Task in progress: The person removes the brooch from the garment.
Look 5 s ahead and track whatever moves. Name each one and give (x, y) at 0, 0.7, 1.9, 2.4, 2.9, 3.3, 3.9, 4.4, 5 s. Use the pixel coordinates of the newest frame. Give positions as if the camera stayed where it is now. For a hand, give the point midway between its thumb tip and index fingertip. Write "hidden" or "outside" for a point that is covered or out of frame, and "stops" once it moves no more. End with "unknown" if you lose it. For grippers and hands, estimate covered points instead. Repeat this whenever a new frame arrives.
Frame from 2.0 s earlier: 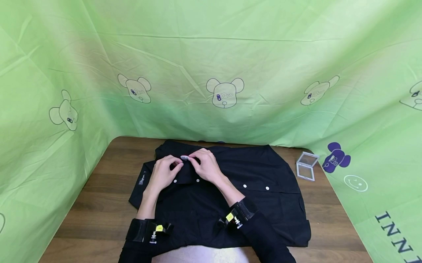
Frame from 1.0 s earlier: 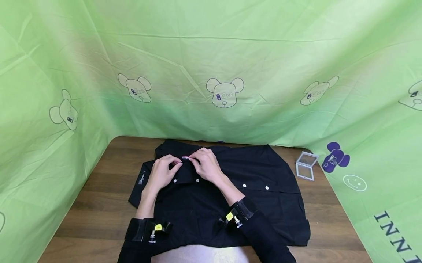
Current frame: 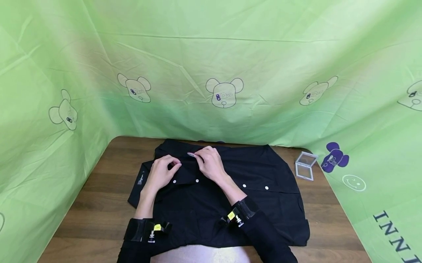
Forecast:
round red pin brooch: (192, 155) (206, 153) (217, 157) (218, 157) (222, 157) (227, 153) (223, 156) stops
left hand: (183, 165) (183, 168) (194, 158) (194, 158) (198, 153) (210, 151) (220, 156) stops
right hand: (198, 155) (212, 154) (225, 159) (226, 159) (232, 159) (237, 155) (233, 157) (230, 160) (227, 159)

